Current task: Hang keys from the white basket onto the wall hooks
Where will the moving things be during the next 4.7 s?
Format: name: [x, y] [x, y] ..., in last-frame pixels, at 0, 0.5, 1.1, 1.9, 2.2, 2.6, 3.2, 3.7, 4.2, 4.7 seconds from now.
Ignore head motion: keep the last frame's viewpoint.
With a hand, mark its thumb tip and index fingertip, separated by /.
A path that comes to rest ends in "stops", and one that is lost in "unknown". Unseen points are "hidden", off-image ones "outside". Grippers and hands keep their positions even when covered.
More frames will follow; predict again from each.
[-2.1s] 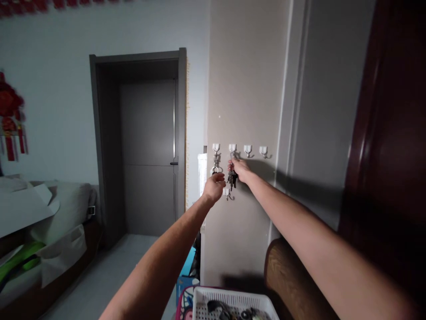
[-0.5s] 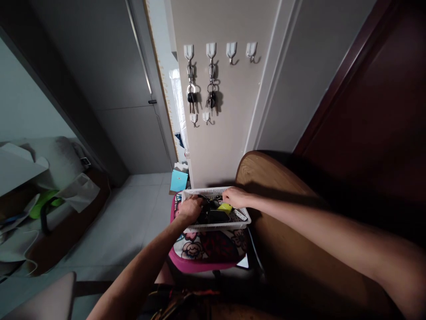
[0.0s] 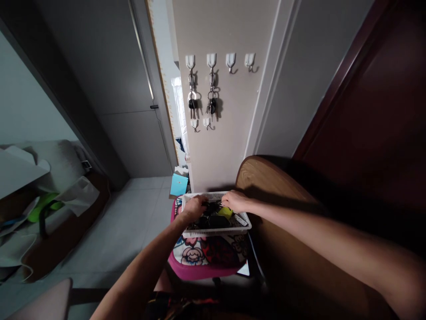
small bunch of black-headed keys: [212, 205] [210, 181] [221, 172] [230, 82] [229, 87] stops
fanned bunch of black-headed keys: hidden hidden hidden hidden hidden hidden hidden [214, 201] [217, 178] [244, 123]
left hand: [205, 208]/[209, 202] [204, 180]/[205, 182] [218, 165]/[221, 164] [216, 131]/[218, 126] [214, 141]/[216, 136] [201, 206]/[205, 202] [201, 212]/[205, 210] [206, 200]/[208, 196] [210, 181]/[209, 179] [219, 165]/[220, 164]
right hand: [223, 204]/[226, 210] [223, 181]/[221, 187] [225, 162]/[222, 167] [232, 72]/[231, 75] [234, 87]/[233, 87] [224, 201]/[221, 203] [226, 213]/[222, 212] [221, 206]/[219, 206] [220, 175]/[218, 178] [245, 117]/[242, 120]

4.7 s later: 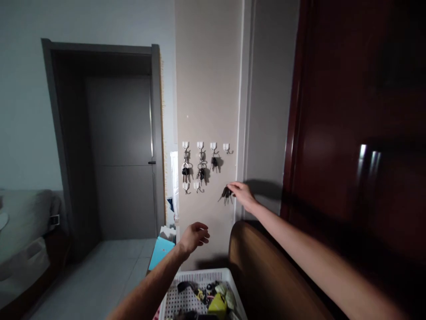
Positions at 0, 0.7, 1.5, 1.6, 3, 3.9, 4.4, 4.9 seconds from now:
fanned bunch of black-headed keys: [226, 193] [227, 158] stops
left hand: [207, 234]/[208, 231] [208, 230]/[210, 227] outside/[187, 312] outside/[186, 319] [190, 266]/[192, 273] [199, 252]/[198, 255] [195, 251]/[195, 252] [195, 251]/[195, 251]
right hand: [228, 186]/[226, 187] [229, 152]/[229, 152] [211, 280]/[207, 278] [210, 303]/[206, 300] [205, 257]/[204, 266] [203, 251]/[200, 253] [205, 255]/[201, 252] [206, 261]/[200, 254]

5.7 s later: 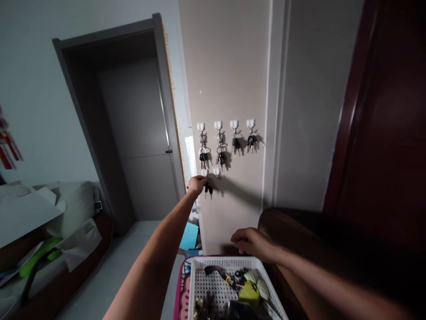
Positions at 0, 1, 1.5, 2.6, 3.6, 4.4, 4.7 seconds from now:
black car key fob bunch: [240, 310] [240, 310] [240, 310] [235, 309] [233, 246] [227, 261] [228, 262]
left hand: [206, 181]/[207, 180] [220, 245]/[222, 241] [235, 287]/[237, 274] outside [231, 266]/[231, 266] [226, 241]/[230, 242] [224, 237]/[226, 235]
right hand: [236, 243]/[231, 244] [247, 272]/[241, 271] [247, 284]/[238, 274] outside/[242, 307] [235, 242]/[231, 229] [229, 249]/[223, 245] [230, 240]/[231, 244]

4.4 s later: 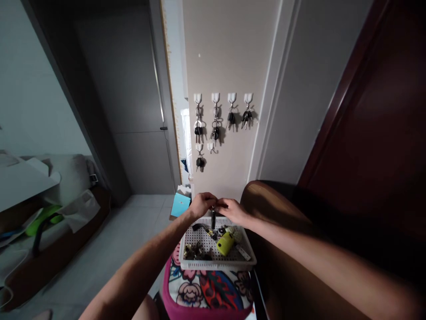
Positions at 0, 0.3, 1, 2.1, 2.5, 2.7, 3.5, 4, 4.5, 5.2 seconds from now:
black car key fob bunch: [214, 217] [214, 218] [209, 162] [211, 166] stops
left hand: [214, 203]/[217, 204] [212, 200]/[214, 199] [207, 191]/[209, 189] [212, 250]/[213, 245] [209, 253]/[209, 244] [209, 253]/[208, 243] [212, 238]/[211, 223] [212, 239]/[212, 232] [212, 241]/[214, 235] [202, 137]/[196, 132]
right hand: [216, 209]/[211, 207] [217, 202]/[218, 205] [212, 150]/[211, 151] [227, 244]/[223, 239] [228, 252]/[224, 245] [228, 250]/[224, 242] [226, 225]/[226, 222] [231, 236]/[227, 229] [235, 236]/[231, 235] [216, 132]/[219, 131]

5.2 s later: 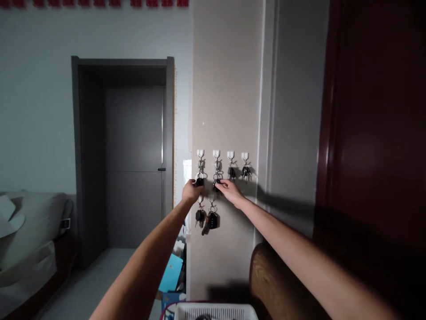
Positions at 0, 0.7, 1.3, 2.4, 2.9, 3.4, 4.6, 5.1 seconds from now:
black keys on silver clip and large ring: [200, 178] [205, 149] hidden hidden hidden hidden hidden hidden
black keys on silver carabiner: [218, 180] [213, 158] hidden hidden hidden hidden hidden hidden
fanned bunch of black-headed keys: [246, 172] [246, 172] [246, 172] [243, 172] [244, 178] [229, 199] hidden hidden
short black keys on small ring: [200, 216] [200, 216] [200, 216] [200, 216] [200, 216] [200, 216] [195, 192] hidden
black car key fob bunch: [212, 220] [212, 220] [212, 220] [212, 220] [212, 220] [212, 220] [212, 198] hidden
left hand: [203, 188]/[196, 182] [207, 157]/[208, 155] [200, 282]/[203, 272] unknown
right hand: [217, 184]/[219, 182] [212, 156]/[210, 157] [223, 220]/[219, 218] [243, 178]/[247, 177] [250, 177]/[250, 179] [234, 204]/[235, 205] [216, 191]/[214, 190] [226, 310]/[221, 309]

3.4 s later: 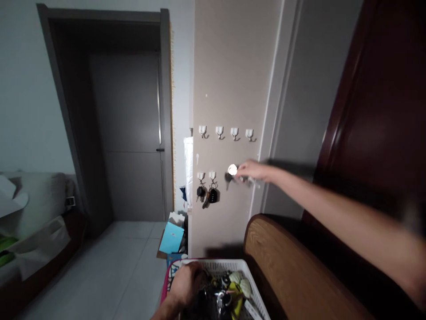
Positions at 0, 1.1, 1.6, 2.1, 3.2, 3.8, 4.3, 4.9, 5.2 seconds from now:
black keys on silver carabiner: hidden hidden hidden hidden hidden hidden [215, 259] [214, 241] [216, 241]
short black keys on small ring: [201, 192] [197, 169] hidden hidden hidden hidden hidden hidden hidden
black car key fob bunch: [212, 196] [213, 175] hidden hidden hidden hidden hidden hidden hidden
left hand: [199, 276]/[203, 279] [200, 172]/[202, 172] [200, 279]/[204, 272] [194, 294]/[201, 290] [198, 275]/[201, 267] [195, 282]/[199, 281] [212, 251]/[209, 250] [213, 251]/[214, 247] [200, 234]/[205, 231]
right hand: [236, 180]/[237, 181] [217, 169]/[215, 167] [225, 265]/[220, 265] [241, 295]/[234, 286] [222, 294]/[213, 277] [230, 288]/[222, 287] [216, 274]/[212, 269] [218, 250]/[216, 252] [222, 246]/[218, 246]

